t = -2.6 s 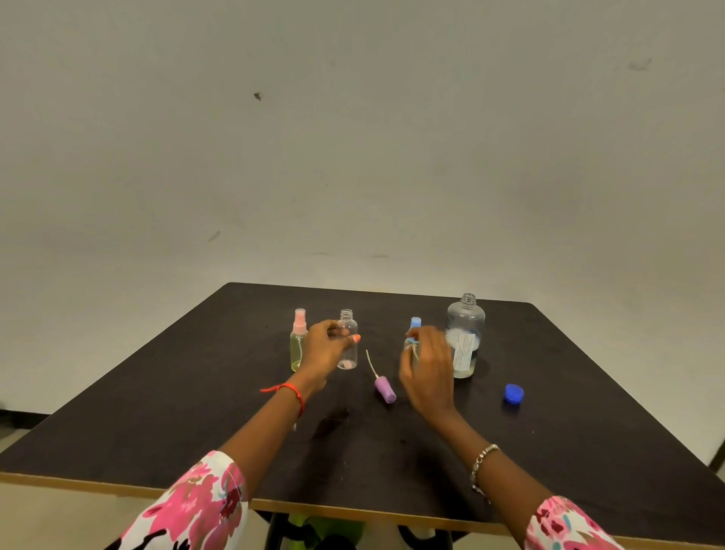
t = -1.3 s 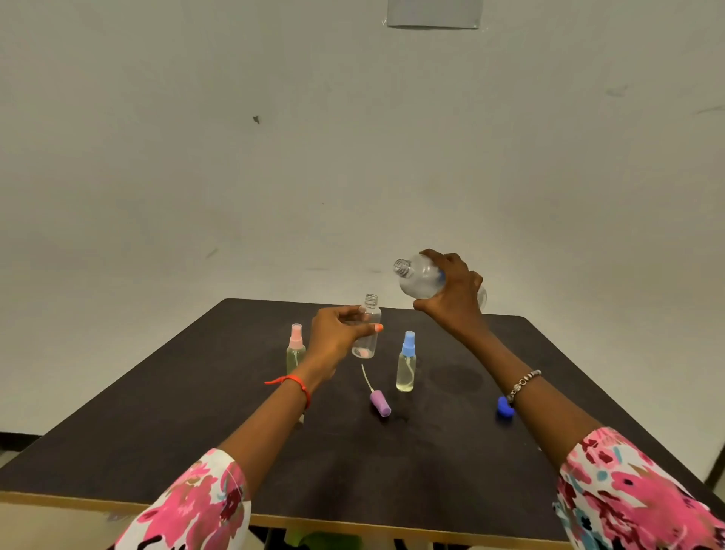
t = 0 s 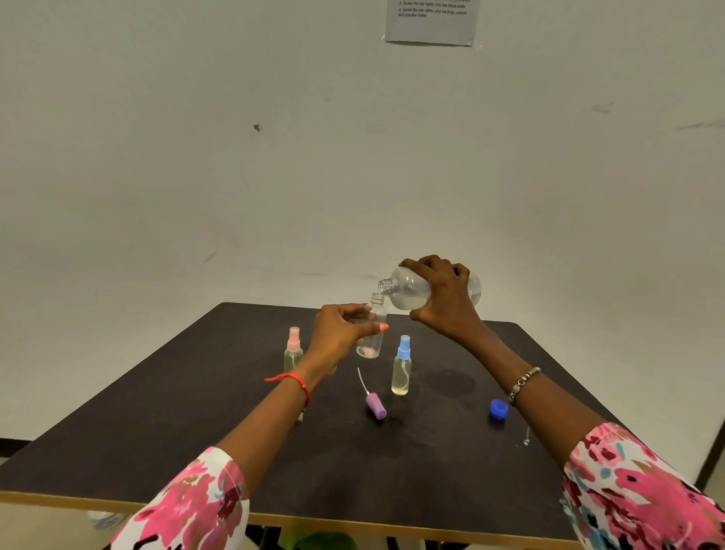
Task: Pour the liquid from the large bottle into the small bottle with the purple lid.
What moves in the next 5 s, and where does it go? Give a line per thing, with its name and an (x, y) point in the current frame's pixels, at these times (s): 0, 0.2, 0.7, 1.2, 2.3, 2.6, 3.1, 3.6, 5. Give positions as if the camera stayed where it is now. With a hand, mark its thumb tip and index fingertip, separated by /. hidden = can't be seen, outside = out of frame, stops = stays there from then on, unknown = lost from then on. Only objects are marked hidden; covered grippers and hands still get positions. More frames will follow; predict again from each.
small clear bottle: (372, 328) (370, 328) (371, 331) (373, 333) (372, 338) (372, 338) (375, 340) stops
left hand: (383, 326)/(369, 307) (383, 327)/(369, 307) (383, 330)/(368, 310) (385, 333)/(371, 313) (384, 338)/(371, 318) (384, 339)/(372, 319) (386, 340)/(374, 321) stops
right hand: (407, 309)/(404, 265) (409, 309)/(403, 266) (408, 308)/(402, 271) (408, 311)/(401, 272) (407, 315)/(401, 275) (407, 317)/(401, 276) stops

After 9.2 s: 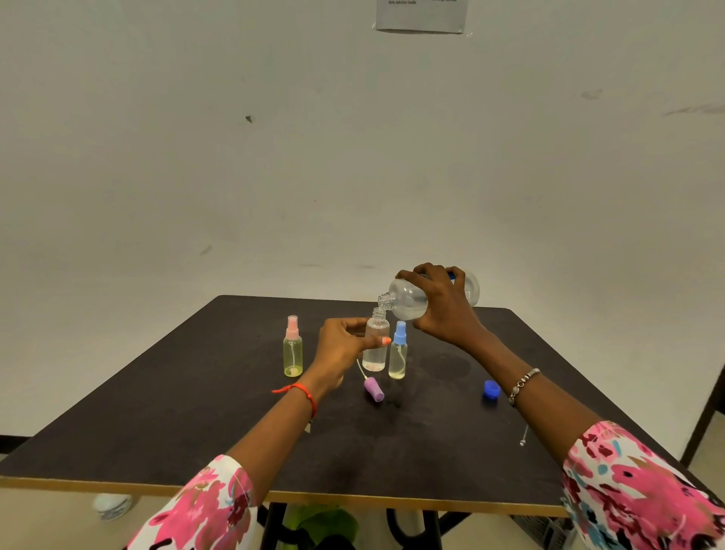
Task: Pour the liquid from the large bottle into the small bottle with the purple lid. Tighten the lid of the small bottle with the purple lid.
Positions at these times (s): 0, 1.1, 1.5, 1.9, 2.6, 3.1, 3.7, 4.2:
large clear plastic bottle: (431, 295) (450, 321) (448, 341) stops
small clear bottle: (376, 340) (366, 348) (359, 350) (354, 344) (355, 341) (364, 332) stops
purple spray lid with tube: (374, 389) (374, 389) (374, 389) (374, 389) (401, 245) (366, 291) stops
left hand: (389, 339)/(380, 321) (377, 350)/(369, 331) (369, 349)/(359, 331) (365, 344)/(354, 327) (365, 339)/(351, 322) (374, 328)/(364, 312) stops
right hand: (407, 315)/(401, 275) (428, 312)/(460, 296) (426, 329)/(463, 310) (392, 371)/(373, 364) (395, 245)/(392, 252) (358, 294)/(363, 293) (367, 296)/(367, 286) (365, 301)/(369, 281)

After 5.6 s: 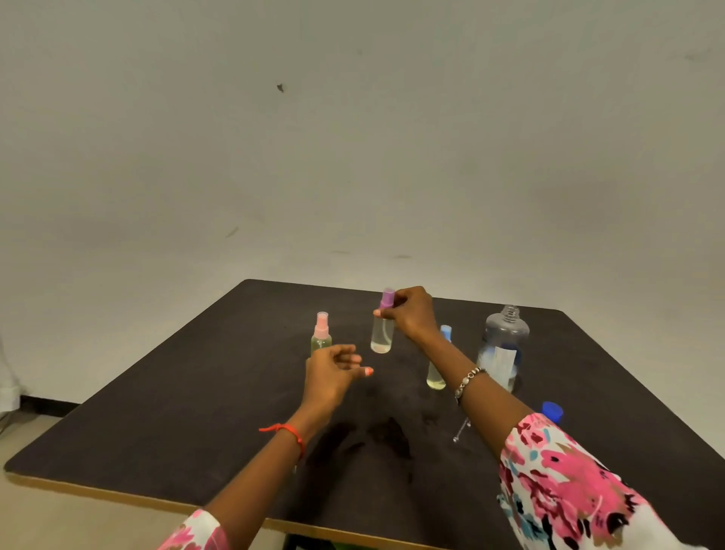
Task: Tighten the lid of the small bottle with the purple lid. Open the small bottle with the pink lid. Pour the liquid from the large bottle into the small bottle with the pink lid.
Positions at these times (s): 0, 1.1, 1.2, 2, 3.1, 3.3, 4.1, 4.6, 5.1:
large clear plastic bottle: (502, 352) (502, 352) (502, 352) (502, 352) (502, 352) (502, 352) (502, 352) (501, 348) (495, 278)
small yellowish bottle: (319, 347) (321, 356) (328, 357) (383, 368) (344, 365) (351, 358) (372, 363) (376, 351) (400, 333)
pink spray lid with tube: (322, 324) (319, 328) (323, 327) (407, 331) (436, 346) (422, 383) (420, 405) stops
left hand: (368, 373)/(353, 352) (337, 355)/(325, 343) (341, 352)/(332, 344) (397, 361)/(402, 348) (358, 367)/(351, 355) (364, 360)/(354, 346) (384, 362)/(377, 350) (391, 355)/(374, 331) (411, 332)/(397, 313)
right hand: (375, 312)/(386, 311) (310, 340)/(320, 332) (319, 339)/(328, 337) (392, 332)/(402, 339) (425, 348)/(422, 342) (413, 385)/(410, 378) (477, 344)/(488, 334) (483, 346)/(514, 327) (471, 301)/(485, 246)

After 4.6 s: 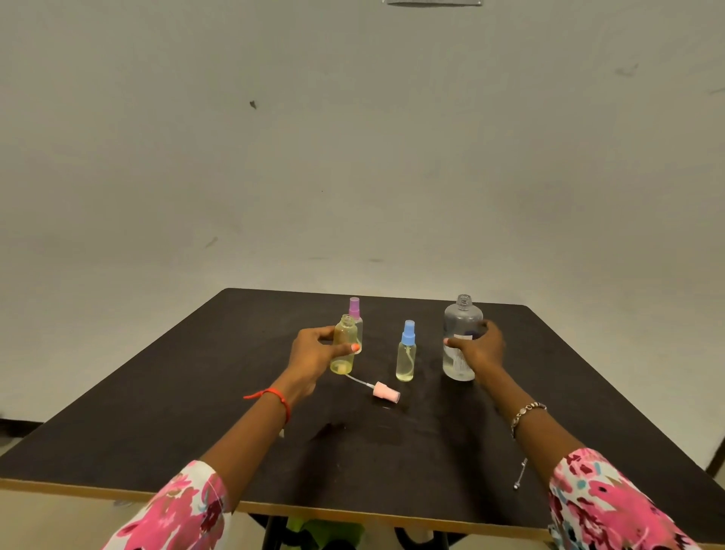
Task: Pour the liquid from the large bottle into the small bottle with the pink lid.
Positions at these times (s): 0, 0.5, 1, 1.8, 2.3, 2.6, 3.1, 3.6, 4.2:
large clear plastic bottle: (461, 339) (446, 274) (432, 265) (425, 264) (423, 266) (422, 266) (423, 268) (426, 272) (427, 276)
small yellowish bottle: (343, 346) (363, 326) (365, 314) (361, 313) (361, 315) (360, 315) (359, 318) (360, 321) (362, 325)
left hand: (358, 348)/(343, 328) (372, 326)/(361, 310) (374, 315)/(364, 299) (368, 314)/(357, 297) (367, 316)/(355, 300) (366, 317)/(354, 300) (366, 318)/(355, 301) (368, 324)/(359, 305) (370, 327)/(360, 309)
right hand: (444, 338)/(473, 319) (426, 295)/(437, 245) (417, 291)/(411, 239) (416, 288)/(399, 240) (416, 288)/(395, 244) (416, 289)/(395, 245) (415, 289)/(395, 245) (416, 293)/(399, 250) (419, 297)/(401, 253)

